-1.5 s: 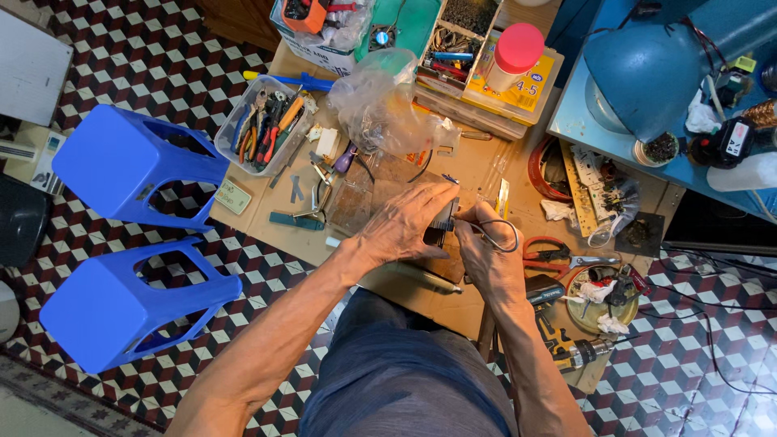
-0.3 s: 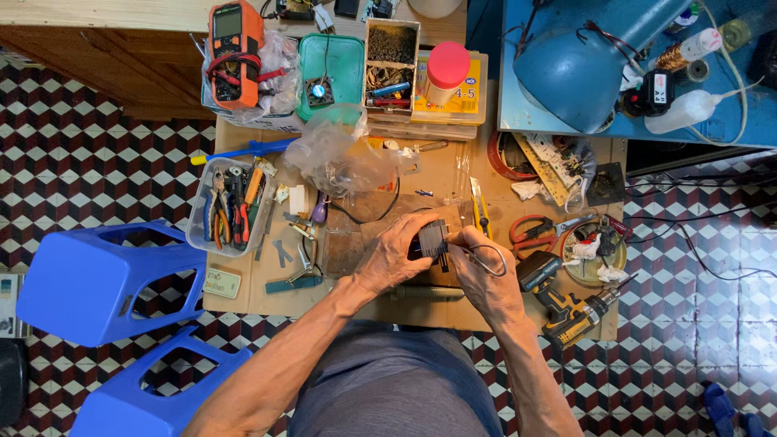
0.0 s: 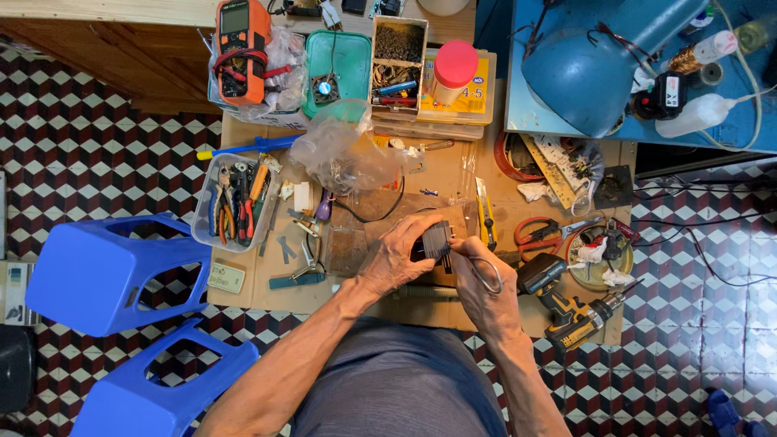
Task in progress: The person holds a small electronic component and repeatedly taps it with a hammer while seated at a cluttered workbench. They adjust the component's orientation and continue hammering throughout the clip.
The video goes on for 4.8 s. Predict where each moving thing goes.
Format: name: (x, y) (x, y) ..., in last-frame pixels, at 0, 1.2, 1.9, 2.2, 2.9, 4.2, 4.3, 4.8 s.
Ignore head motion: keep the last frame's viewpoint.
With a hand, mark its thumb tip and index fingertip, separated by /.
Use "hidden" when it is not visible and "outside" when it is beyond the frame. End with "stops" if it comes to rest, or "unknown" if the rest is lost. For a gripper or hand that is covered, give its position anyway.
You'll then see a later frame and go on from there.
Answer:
wooden-handled hammer: (544, 279) (544, 279) (544, 279) (538, 289) (482, 298) (391, 310) (398, 308) (385, 286)
thin metal tool with looped handle: (480, 268) (527, 278) hidden hidden hidden hidden hidden hidden
left hand: (431, 260)/(438, 216) (432, 237)/(427, 213) (455, 260)/(432, 204) (454, 256)/(432, 203) (456, 262)/(445, 210) (447, 257)/(443, 210) stops
right hand: (452, 255)/(453, 253) (502, 281)/(496, 277) (483, 287)/(488, 280) (496, 312)/(515, 299) (493, 294)/(507, 268) (469, 289)/(478, 259) (470, 291)/(479, 261) (465, 273)/(472, 246)

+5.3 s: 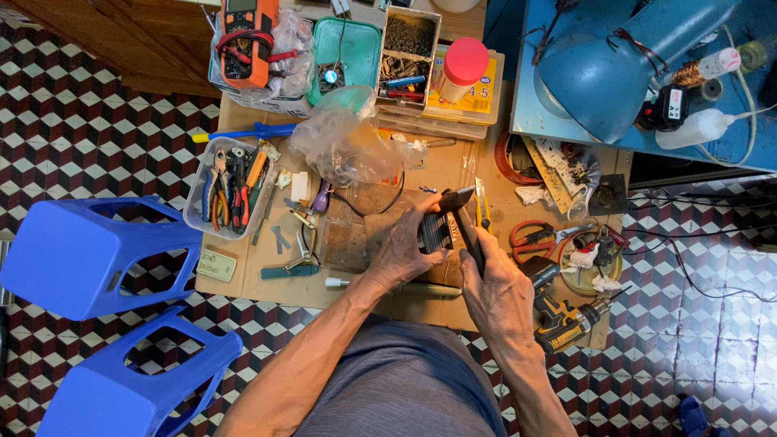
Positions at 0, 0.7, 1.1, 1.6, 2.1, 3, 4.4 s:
wooden-handled hammer: (466, 228) (466, 229) (466, 230) (471, 235) (475, 255) (466, 232) (468, 254)
right hand: (467, 256)/(476, 230) (465, 257)/(472, 226) (463, 261)/(472, 232) (469, 261)/(478, 234) (474, 283)/(485, 253) (465, 259)/(476, 236) (464, 282)/(476, 256)

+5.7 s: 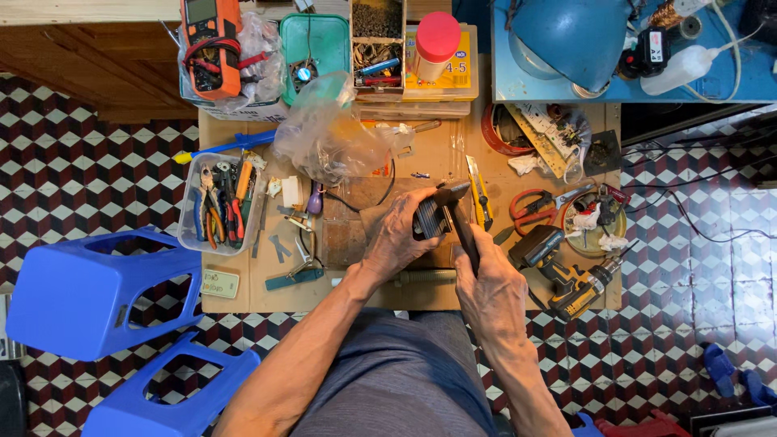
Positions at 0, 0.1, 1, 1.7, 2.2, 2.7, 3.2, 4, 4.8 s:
wooden-handled hammer: (461, 225) (463, 228) (455, 217) (464, 237) (457, 225) (460, 235) (479, 241) (508, 249) (501, 247)
left hand: (437, 237)/(431, 189) (438, 235)/(432, 189) (447, 235)/(429, 192) (447, 234)/(429, 191) (442, 233)/(426, 191) (440, 233)/(425, 191) (435, 234)/(422, 188) (440, 222)/(427, 206) (445, 214)/(438, 206)
right hand: (462, 251)/(470, 225) (463, 255)/(472, 231) (456, 245)/(465, 219) (465, 265)/(474, 241) (455, 252)/(466, 226) (457, 261)/(467, 238) (473, 267)/(487, 243) (498, 268)/(505, 261) (495, 265)/(496, 260)

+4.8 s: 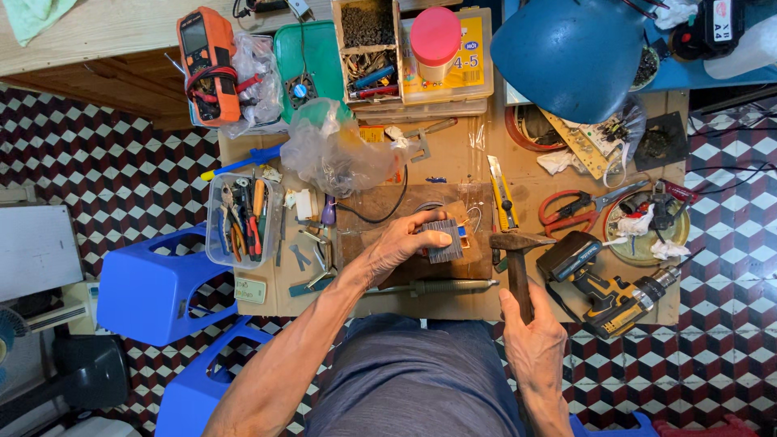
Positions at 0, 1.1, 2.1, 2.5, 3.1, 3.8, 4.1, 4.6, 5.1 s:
small gray transformer: (444, 240) (442, 241) (443, 245) (442, 244) (428, 230) (428, 238) (434, 255) (443, 256) (445, 259)
wooden-handled hammer: (517, 271) (511, 272) (508, 270) (508, 270) (511, 273) (510, 270) (503, 261) (495, 268) (500, 271)
left hand: (445, 240)/(449, 219) (439, 238)/(448, 224) (440, 243)/(447, 226) (438, 240)/(449, 225) (442, 251)/(423, 210) (435, 261)/(414, 213) (430, 269)/(423, 234) (431, 276)/(438, 256) (436, 284)/(443, 261)
right hand: (507, 294)/(513, 283) (499, 292)/(508, 280) (497, 291)/(503, 280) (497, 291)/(503, 281) (496, 292)/(505, 281) (492, 294)/(505, 275) (480, 274)/(481, 277) (475, 282)/(473, 292) (481, 289)/(479, 289)

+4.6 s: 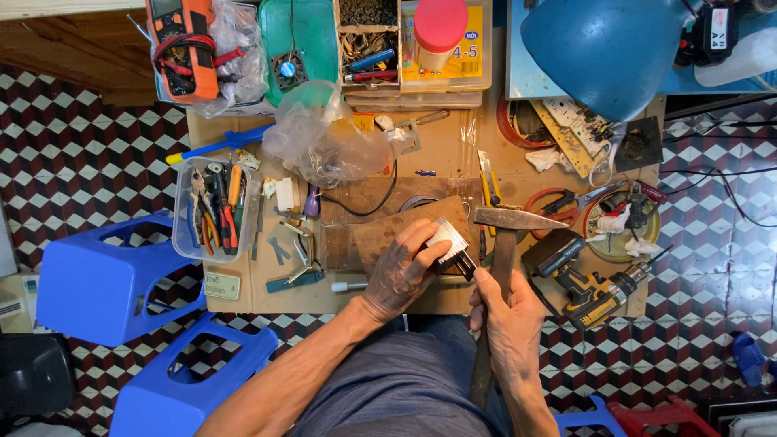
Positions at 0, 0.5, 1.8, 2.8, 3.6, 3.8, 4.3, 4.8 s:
small gray transformer: (448, 245) (449, 248) (443, 254) (442, 226) stops
wooden-handled hammer: (503, 257) (503, 261) (507, 259) (507, 224) (516, 255) (524, 256) (514, 256) (512, 256)
left hand: (433, 266)/(446, 245) (437, 274)/(450, 250) (452, 279)/(430, 233) (456, 252)/(432, 200) (450, 237)/(429, 206) (451, 236)/(429, 208) (448, 233)/(430, 206) (441, 225)/(429, 209)
right hand: (483, 271)/(479, 282) (485, 278)/(482, 278) (486, 278)/(483, 277) (491, 235)/(485, 233) (514, 269)/(500, 264) (522, 268)/(507, 259) (511, 271)/(496, 265) (511, 270)/(497, 268)

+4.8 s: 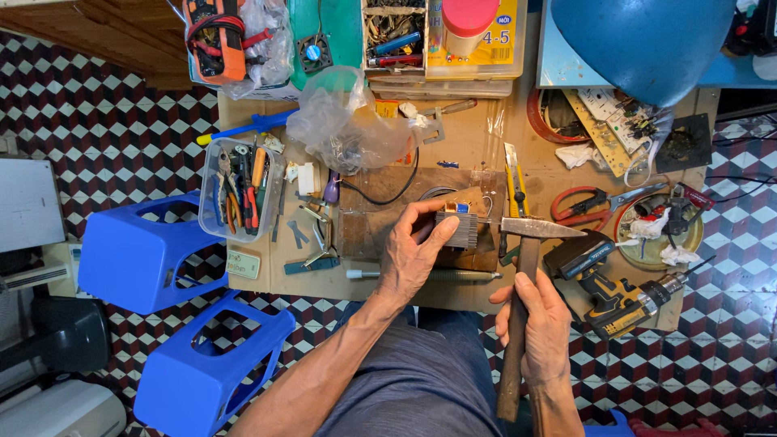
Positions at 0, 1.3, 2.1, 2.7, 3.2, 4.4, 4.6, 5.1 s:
small gray transformer: (456, 227) (458, 226) (457, 222) (457, 221) (458, 221) (445, 216) (449, 212) (454, 214)
wooden-handled hammer: (527, 261) (536, 258) (521, 255) (532, 252) (525, 253) (558, 271) (550, 229) (542, 302)
left hand: (453, 224)/(443, 205) (453, 223)/(445, 207) (468, 246)/(433, 213) (461, 244)/(434, 213) (461, 244)/(435, 214) (468, 230)/(418, 190) (472, 233)/(420, 200) (453, 224)/(427, 201)
right hand: (524, 276)/(510, 271) (532, 270)/(517, 257) (521, 269)/(507, 267) (527, 263)/(513, 256) (521, 264)/(505, 258) (542, 286)/(550, 270) (544, 249)/(560, 224) (517, 219)/(520, 195)

